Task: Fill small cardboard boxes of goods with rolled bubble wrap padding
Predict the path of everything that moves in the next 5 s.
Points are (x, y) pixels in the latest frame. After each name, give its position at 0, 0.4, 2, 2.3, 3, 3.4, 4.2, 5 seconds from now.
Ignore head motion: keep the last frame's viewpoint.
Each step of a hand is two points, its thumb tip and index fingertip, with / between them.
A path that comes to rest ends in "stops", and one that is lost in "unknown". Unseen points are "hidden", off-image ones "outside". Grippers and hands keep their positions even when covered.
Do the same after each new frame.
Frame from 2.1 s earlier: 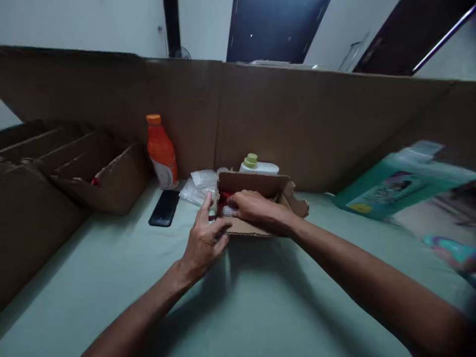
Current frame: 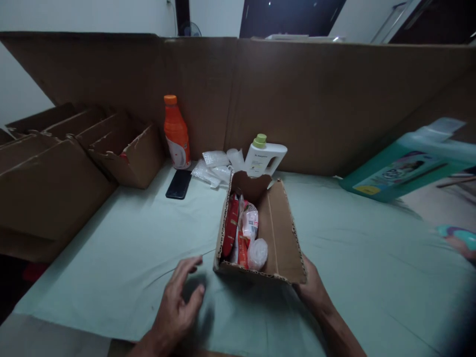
small cardboard box of assorted packets: (259, 228) (277, 240) outside (426, 214) stops
small cardboard box of red snack bags: (130, 156) (130, 156) (130, 156) (130, 156) (130, 156) (126, 160) (168, 245) (225, 216)
bubble wrap roll: (257, 254) (286, 246) hidden hidden hidden hidden hidden hidden
left hand: (202, 284)/(205, 259) (256, 349)/(269, 324) (323, 309)/(334, 291) (287, 328)/(295, 302) (172, 242)/(178, 230) (142, 226)/(139, 213) (144, 273)/(139, 263) (188, 242)/(188, 235)
right hand: (274, 258)/(273, 237) (322, 273)/(323, 256) (453, 260)/outside (364, 282)/(362, 272) (159, 196)/(152, 175) (131, 169)/(134, 174) (220, 277)/(211, 242) (236, 161)/(237, 155)

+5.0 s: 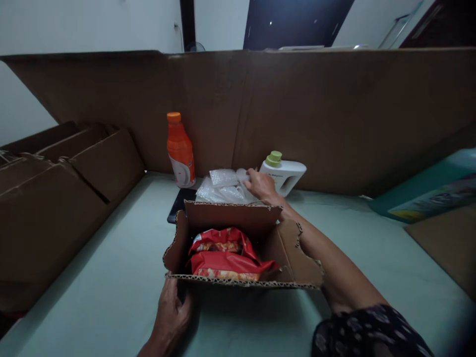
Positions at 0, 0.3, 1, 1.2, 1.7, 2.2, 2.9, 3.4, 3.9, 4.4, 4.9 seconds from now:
small cardboard box of red snack bags: (234, 253) (230, 251) (227, 227) (234, 219) (234, 219) (234, 219) (234, 219) (234, 219) (232, 215) stops
bubble wrap strip: (243, 179) (310, 239) (336, 293) (318, 281) (276, 352) (239, 325) (235, 328) outside outside outside outside
left hand: (189, 286)/(188, 274) (190, 288)/(187, 275) (203, 267)/(188, 235) (204, 272)/(188, 238) (179, 332)/(172, 292) (211, 352)/(216, 307) (168, 331)/(170, 317) outside/(182, 336) outside/(176, 336) outside/(181, 344) outside
right hand: (245, 182)/(246, 174) (327, 263)/(317, 249) (271, 285)/(266, 253) (311, 273)/(309, 257) outside/(238, 320) (256, 330)/(249, 302) (305, 318)/(303, 314) (284, 269)/(286, 245) (268, 249)/(266, 234) outside outside

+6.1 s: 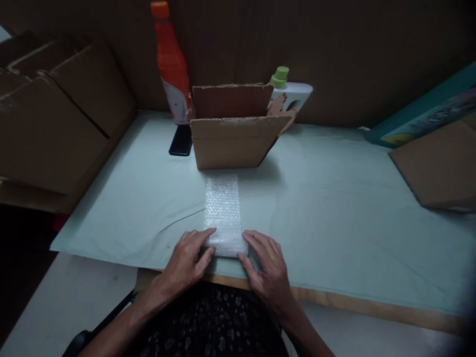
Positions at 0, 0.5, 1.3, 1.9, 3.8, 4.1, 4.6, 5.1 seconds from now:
small cardboard box of red snack bags: (234, 129) (234, 129) (234, 129) (234, 129) (245, 135) (251, 176) (232, 178) (314, 209)
bubble wrap strip: (224, 220) (223, 231) (221, 216) (251, 223) (266, 123) (278, 179) (260, 183) (312, 168)
left hand: (209, 246)/(216, 230) (212, 249)/(218, 229) (211, 217)/(208, 198) (224, 211)/(219, 183) unknown
right hand: (241, 253)/(239, 238) (237, 255)/(233, 239) (225, 215)/(229, 201) (268, 223)/(265, 204) (270, 152)/(273, 147) (279, 222)/(285, 207) unknown

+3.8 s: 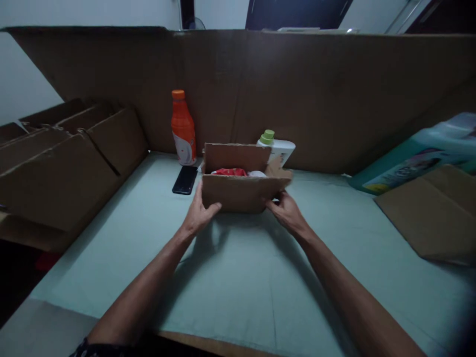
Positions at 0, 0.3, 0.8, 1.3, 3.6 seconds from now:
small cardboard box of red snack bags: (239, 181) (245, 223) (228, 222) (308, 257) outside
bubble wrap strip: (257, 175) (269, 227) (254, 229) (300, 216) hidden
right hand: (261, 199)/(264, 194) (274, 274)/(279, 256) unknown

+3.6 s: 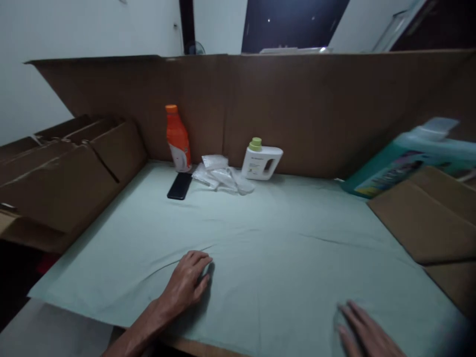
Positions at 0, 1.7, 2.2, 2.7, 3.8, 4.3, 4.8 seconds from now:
small cardboard box of tissue packs: (59, 188) (130, 249) (222, 205) (227, 203) (216, 205) stops
bubble wrap strip: (231, 180) (231, 180) (227, 176) (224, 171) (254, 266) (272, 259) (242, 270)
left hand: (204, 274)/(213, 261) (111, 282)/(106, 269) (189, 236)/(186, 215) (188, 232)/(187, 222) (208, 273)/(210, 255) (236, 276)/(235, 256) (204, 272)/(213, 255)
right hand: (317, 312)/(312, 294) (194, 272)/(190, 229) (253, 220)/(248, 219) (225, 154)/(227, 155) (274, 283)/(271, 269) (335, 264)/(332, 254) (254, 325)/(248, 298)

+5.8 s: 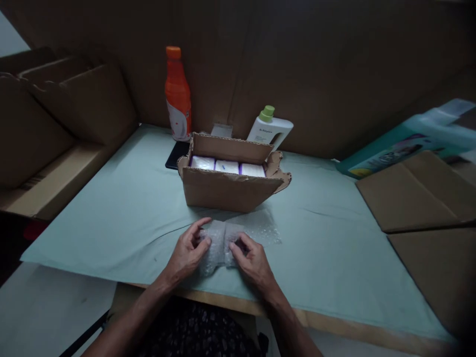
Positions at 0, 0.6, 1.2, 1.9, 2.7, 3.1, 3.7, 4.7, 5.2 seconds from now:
bubble wrap strip: (223, 244) (231, 246) (236, 246) (227, 244) (226, 246) (222, 247) (220, 251) (218, 261) (220, 241)
left hand: (208, 237)/(208, 219) (195, 240)/(199, 234) (200, 245)/(210, 230) (187, 238)/(191, 222) (197, 216)/(197, 197) (182, 244)/(180, 249) (188, 248)/(188, 245) (174, 294)/(204, 262) (207, 261)/(211, 242)
right hand: (232, 244)/(230, 244) (263, 235)/(262, 228) (281, 262)/(279, 262) (265, 228)/(269, 222) (266, 213)/(263, 208) (259, 230)/(259, 233) (252, 224)/(254, 218) (236, 309)/(222, 295) (252, 303)/(247, 284)

